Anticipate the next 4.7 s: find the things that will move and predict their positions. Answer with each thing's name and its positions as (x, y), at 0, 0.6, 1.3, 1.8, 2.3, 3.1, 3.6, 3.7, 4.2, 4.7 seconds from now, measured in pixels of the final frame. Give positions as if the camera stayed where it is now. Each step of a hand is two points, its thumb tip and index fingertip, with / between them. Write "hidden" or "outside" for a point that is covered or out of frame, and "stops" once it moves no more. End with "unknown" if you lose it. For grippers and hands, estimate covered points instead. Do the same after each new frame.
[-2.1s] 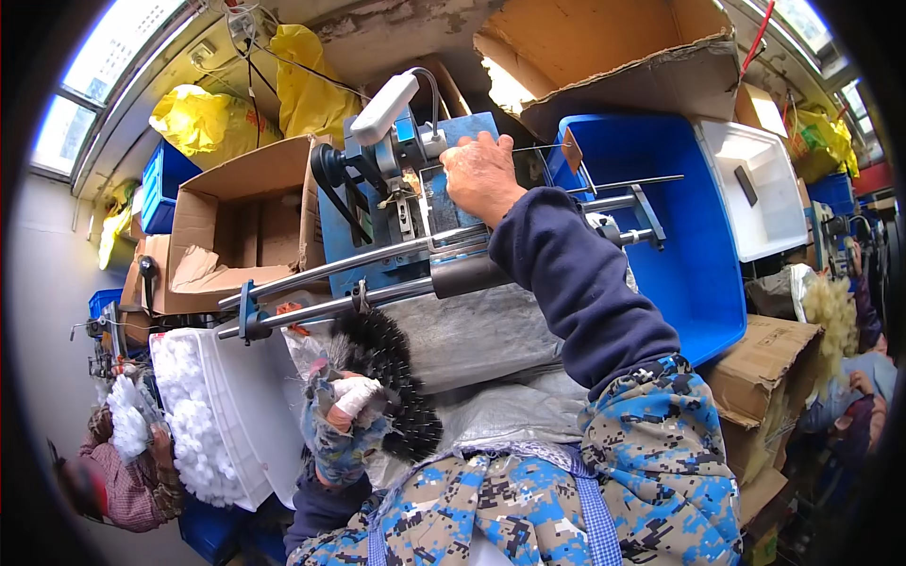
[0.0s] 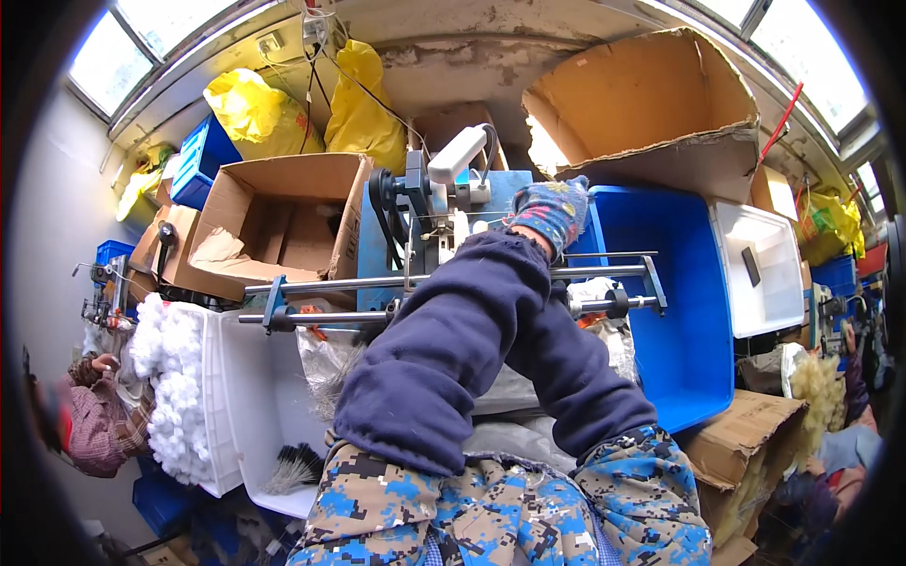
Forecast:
sliding metal carriage with grey grip: (516, 310) (516, 310) (516, 310) (516, 310) (516, 310) (476, 313) (512, 312) stops
small black-tufted wire brush: hidden (327, 288) (557, 240) (558, 211) (556, 210) hidden hidden hidden hidden hidden
small black-tufted wire brush: hidden hidden hidden hidden hidden hidden hidden (368, 352) (406, 362) (567, 219)
left hand: (635, 221)/(643, 208) (312, 323)/(312, 307) (369, 405)/(367, 384) (353, 404)/(351, 395) (358, 382)/(357, 363) (338, 391)/(331, 371) (342, 379)/(337, 355) (360, 373)/(357, 349) (406, 398)/(403, 373) (362, 430)/(356, 400)
right hand: (506, 265)/(514, 247) (555, 227)/(550, 223) (540, 270)/(523, 248) (495, 220)/(491, 217) (486, 216)/(482, 216) (461, 254)/(484, 216) (527, 236)/(535, 212) (546, 221)/(550, 205) (455, 390)/(445, 366) (497, 220)/(495, 218)

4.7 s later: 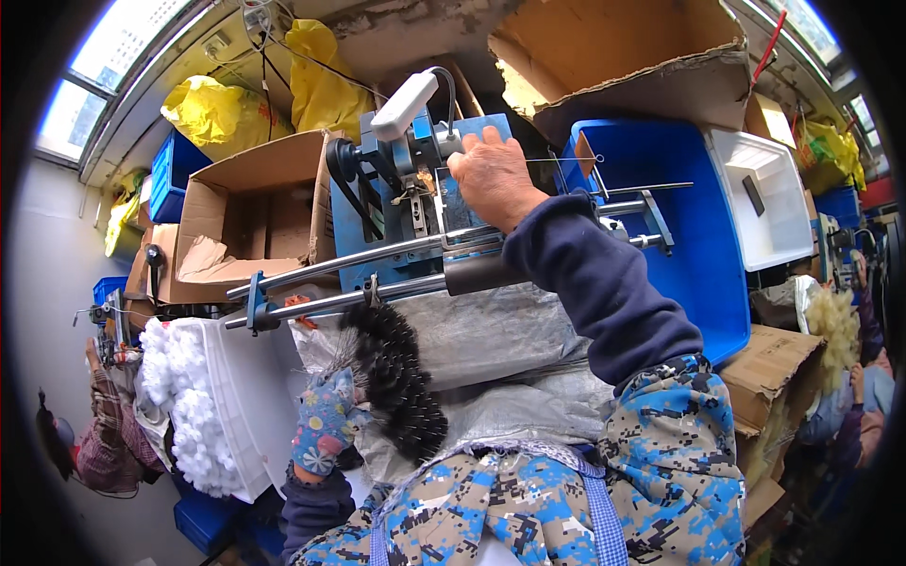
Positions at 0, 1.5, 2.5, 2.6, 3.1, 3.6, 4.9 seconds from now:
sliding metal carriage with grey grip: (490, 273) (473, 276) (496, 270) (496, 270) (496, 270) (496, 270) (451, 280)
small black-tufted wire brush: hidden (308, 360) (286, 347) (302, 338) (494, 163) (538, 156) hidden
left hand: (366, 416)/(354, 387) (323, 385)/(324, 375) (303, 371)/(297, 351) (314, 368)/(311, 347) (345, 387)/(342, 368) (357, 386)/(351, 369) (351, 393)/(347, 374)
right hand: (467, 172)/(465, 170) (456, 216)/(472, 175) (558, 238)/(552, 236) (541, 309)/(529, 295) (508, 186)/(492, 171) (466, 175)/(464, 173) (438, 219)/(451, 177)

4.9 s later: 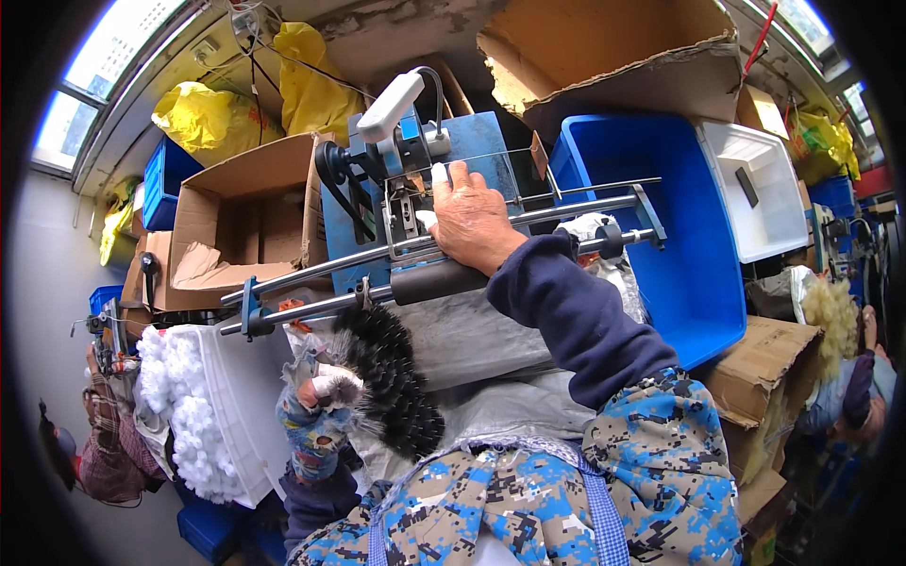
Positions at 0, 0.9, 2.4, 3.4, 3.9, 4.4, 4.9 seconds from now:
sliding metal carriage with grey grip: (444, 280) (487, 269) (487, 269) (461, 278) (485, 271) stops
left hand: (348, 396)/(343, 377) (348, 377)/(335, 367) (350, 385)/(343, 365) (342, 375)/(337, 361) (332, 389)/(318, 369) (334, 394)/(323, 373) (404, 389)/(394, 378)
right hand: (430, 219)/(443, 176) (533, 187)/(529, 184) (455, 175)/(452, 174) (444, 216)/(458, 175) (472, 214)/(481, 174) (540, 190)/(533, 190) (465, 334)/(432, 321)

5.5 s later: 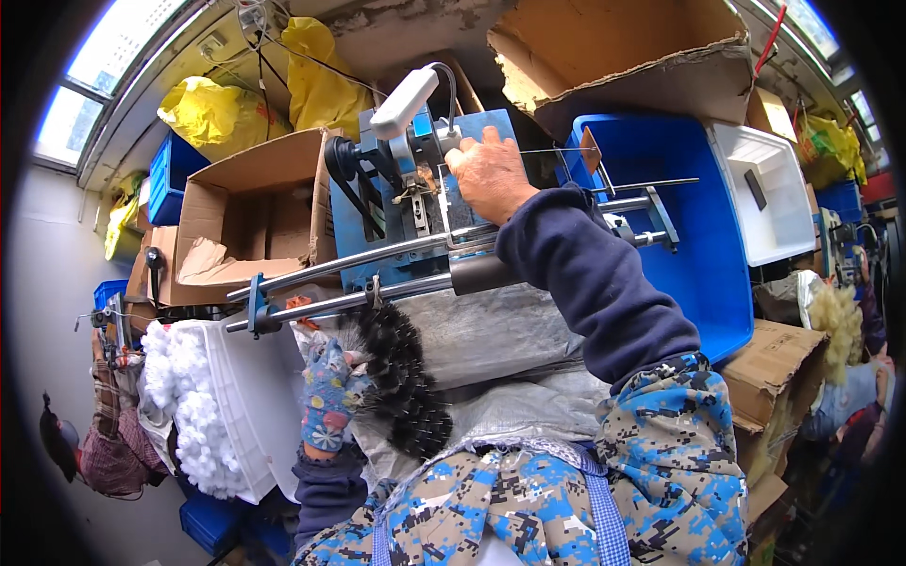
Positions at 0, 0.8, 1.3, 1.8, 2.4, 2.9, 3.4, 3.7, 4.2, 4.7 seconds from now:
sliding metal carriage with grey grip: (490, 273) (490, 273) (490, 273) (499, 271) (442, 281) (495, 270) stops
small black-tufted wire brush: hidden hidden hidden hidden hidden hidden (343, 337) (554, 172) (542, 153) (547, 157)
left hand: (359, 375)/(359, 358) (357, 372)/(355, 354) (357, 377)/(356, 361) (371, 378)/(367, 358) (358, 370)/(355, 361) (364, 368)/(359, 362) (386, 375)/(374, 361) (372, 371)/(361, 357) (364, 373)/(361, 359) (363, 370)/(354, 358)
right hand: (463, 173)/(460, 170) (464, 172)/(460, 170) (481, 183)/(484, 153) (486, 210)/(496, 165) (439, 226)/(446, 174) (524, 162)/(525, 146) (497, 348)/(463, 320) (538, 210)/(506, 193) (473, 167)/(469, 164) (475, 172)/(471, 167)

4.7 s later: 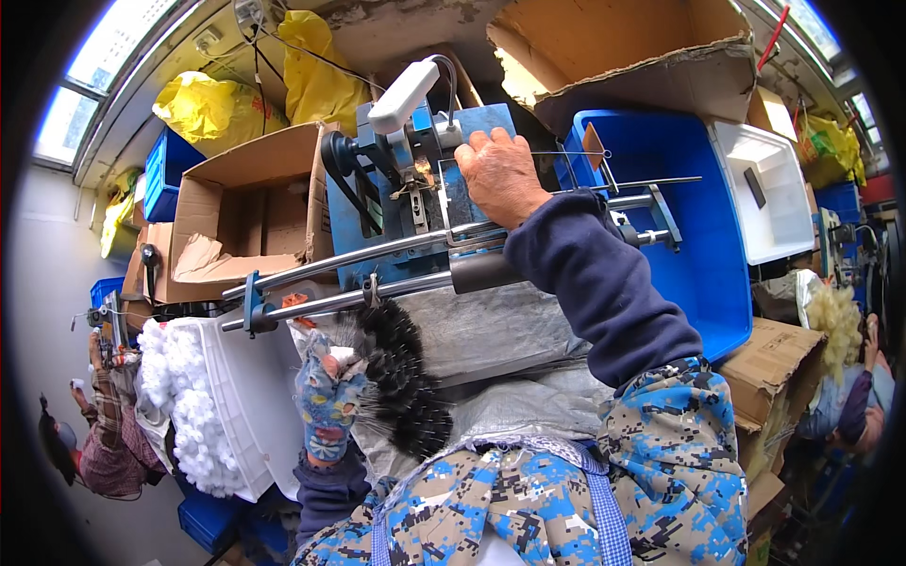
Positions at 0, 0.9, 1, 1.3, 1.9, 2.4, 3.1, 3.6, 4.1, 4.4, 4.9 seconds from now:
sliding metal carriage with grey grip: (494, 270) (494, 270) (494, 270) (494, 270) (497, 271) (433, 285) (501, 269) stops
small black-tufted wire brush: hidden hidden hidden hidden hidden hidden (301, 345) (303, 307) (506, 171) (545, 144) (545, 148)
left hand: (361, 369)/(351, 357) (374, 367)/(368, 356) (375, 366)/(369, 356) (368, 369)/(360, 359) (367, 371)/(364, 360) (367, 374)/(359, 358) (306, 371)/(309, 364) (334, 368)/(333, 354) (380, 389)/(377, 367) (364, 383)/(363, 367) (357, 381)/(338, 368)
right hand: (476, 168)/(471, 162) (467, 163)/(457, 160) (467, 162)/(457, 160) (480, 170)/(484, 152) (482, 206)/(494, 157) (427, 218)/(440, 168) (544, 162)/(532, 156) (565, 352)/(539, 323) (520, 196)/(504, 178) (470, 162)/(465, 161) (471, 166)/(465, 161)

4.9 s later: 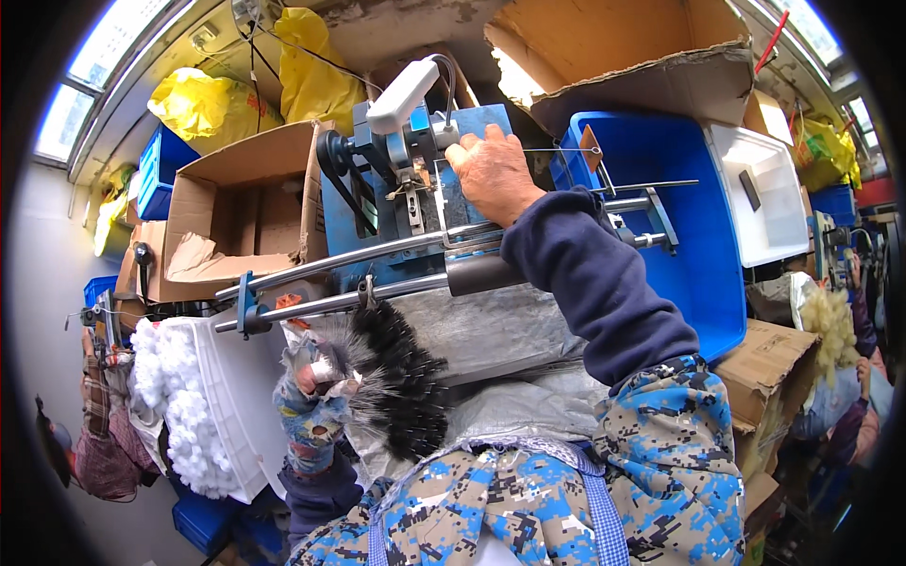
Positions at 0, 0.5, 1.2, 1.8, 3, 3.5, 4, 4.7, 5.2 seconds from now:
sliding metal carriage with grey grip: (490, 273) (490, 273) (465, 278) (498, 271) (487, 273) (487, 273) (487, 273) (480, 272) (459, 276)
left hand: (352, 383)/(333, 370) (377, 380)/(370, 371) (372, 381)/(364, 372) (361, 377)/(356, 367) (371, 389)/(371, 376) (368, 386)/(368, 368) (360, 377)/(360, 359) (344, 371)/(338, 361) (345, 375)/(336, 365)
right hand: (467, 167)/(462, 162) (461, 166)/(455, 162) (447, 210)/(464, 166) (496, 202)/(506, 168) (468, 168)/(465, 165) (466, 170)/(461, 165) (460, 166)/(453, 161) (464, 209)/(479, 163) (448, 215)/(462, 171)

